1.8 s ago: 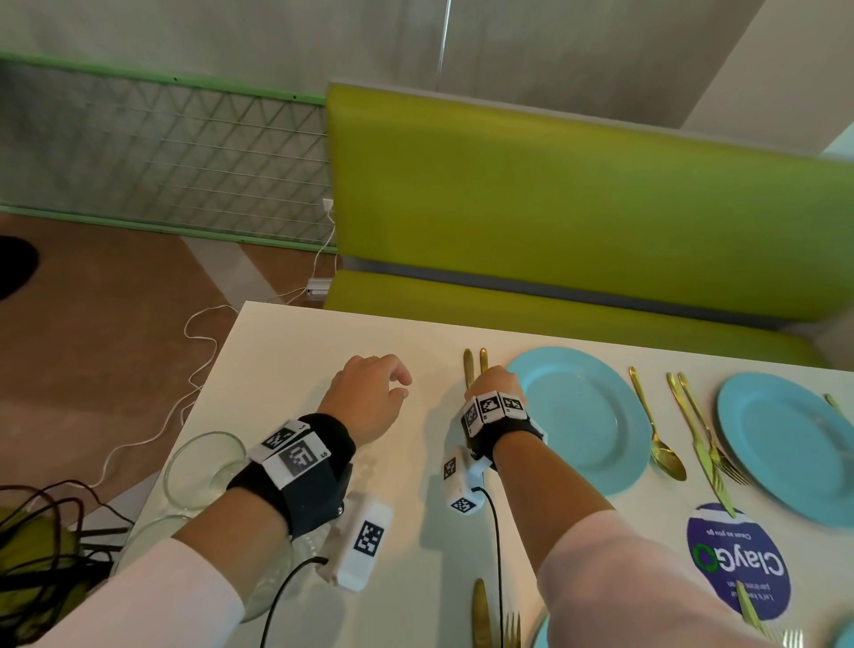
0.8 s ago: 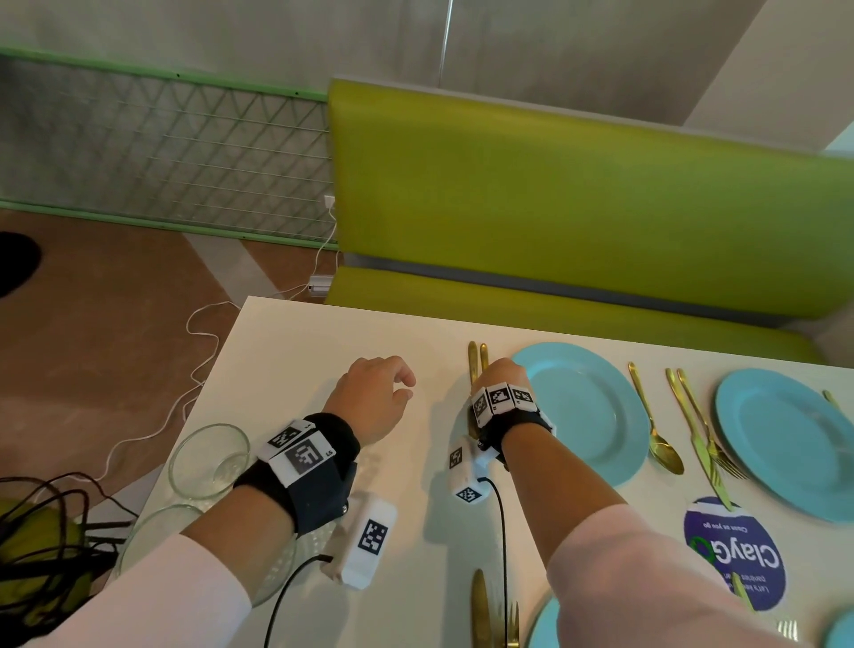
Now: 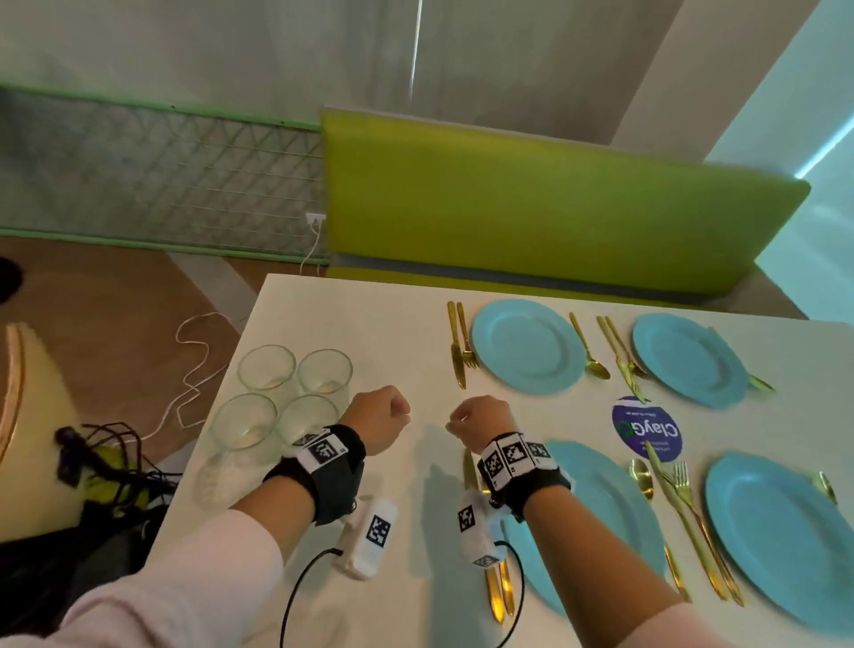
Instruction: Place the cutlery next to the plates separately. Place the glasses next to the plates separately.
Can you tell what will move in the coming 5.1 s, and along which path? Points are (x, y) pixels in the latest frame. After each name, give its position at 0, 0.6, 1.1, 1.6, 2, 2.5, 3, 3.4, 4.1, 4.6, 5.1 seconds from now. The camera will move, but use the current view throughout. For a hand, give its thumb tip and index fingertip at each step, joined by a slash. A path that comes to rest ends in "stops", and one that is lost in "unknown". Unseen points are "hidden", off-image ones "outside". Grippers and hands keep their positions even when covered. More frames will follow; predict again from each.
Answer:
clear textured drinking glass: (310, 421) (310, 421) (312, 429) (337, 430) (487, 402) (704, 393) (799, 406) (793, 419) stops
clear textured drinking glass: (248, 429) (248, 429) (251, 429) (266, 431) (398, 385) (573, 346) (608, 338) (601, 342) (601, 349) (620, 357) (653, 397)
left hand: (405, 410)/(405, 410) (268, 470)/(219, 462) (277, 459)/(239, 418) (283, 466)/(255, 422) (411, 431)/(388, 372) (593, 383)/(569, 333) (641, 363)/(612, 325) (636, 362)/(607, 326) (640, 367)/(613, 331) (666, 374)/(633, 337) (659, 402)/(631, 348)
right hand: (449, 421)/(451, 420) (326, 470)/(357, 420) (289, 465)/(336, 415) (316, 466)/(354, 424) (457, 434)/(499, 402) (666, 407)/(699, 398) (759, 402)/(800, 423) (754, 409)/(794, 439) (751, 419)/(798, 444) (673, 379)/(682, 363) (654, 392)/(673, 383)

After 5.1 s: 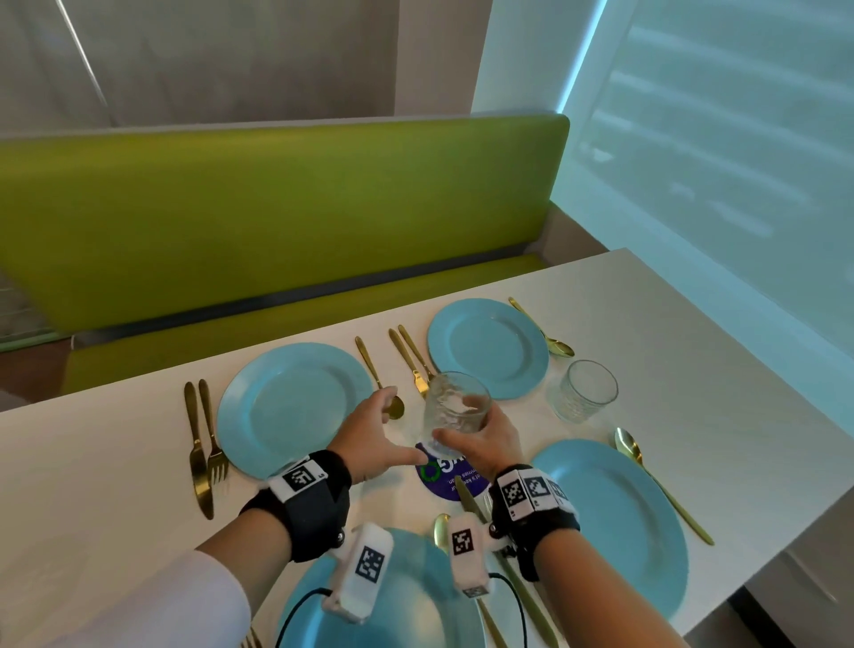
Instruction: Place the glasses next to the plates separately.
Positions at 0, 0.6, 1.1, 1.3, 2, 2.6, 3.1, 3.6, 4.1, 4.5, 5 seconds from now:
clear textured drinking glass: (455, 413) (486, 429) (490, 428) stops
clear textured drinking glass: outside outside outside outside outside outside (330, 467) (418, 460) (427, 462) (415, 470) (415, 470)
clear textured drinking glass: outside outside outside outside outside outside (100, 513) (194, 484) (198, 495) (217, 510) (214, 542)
left hand: (429, 456)/(396, 385) (408, 436)/(391, 408) (318, 480)/(305, 461) (187, 593)/(170, 590) outside outside (108, 569)/(80, 500) (207, 526)/(181, 464) (215, 538)/(188, 475) (224, 561)/(205, 487) (187, 618)/(204, 533)
right hand: (428, 437)/(457, 405) (459, 450)/(497, 423) (459, 448)/(513, 397) (300, 514)/(328, 460) outside outside/(31, 581) (290, 494)/(349, 461) (384, 484)/(440, 461) (390, 498)/(455, 466) (280, 562)/(325, 479) (179, 633)/(221, 528)

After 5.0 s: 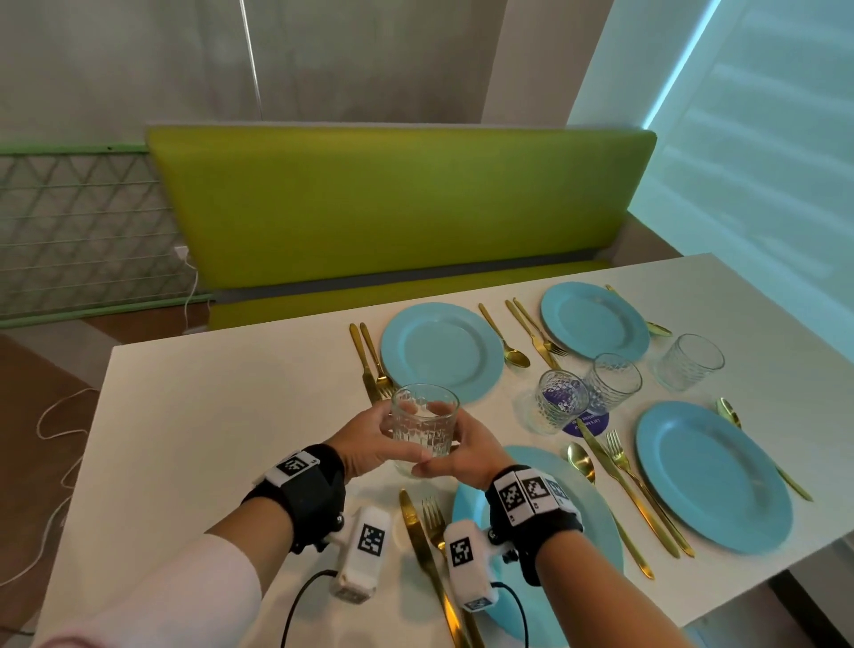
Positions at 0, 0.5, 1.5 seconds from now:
clear textured drinking glass: (424, 422) (429, 425) (440, 434)
left hand: (428, 461)/(417, 415) (374, 438)/(362, 418) (350, 439)/(343, 429)
right hand: (412, 476)/(426, 415) (412, 460)/(443, 415) (418, 466)/(454, 419)

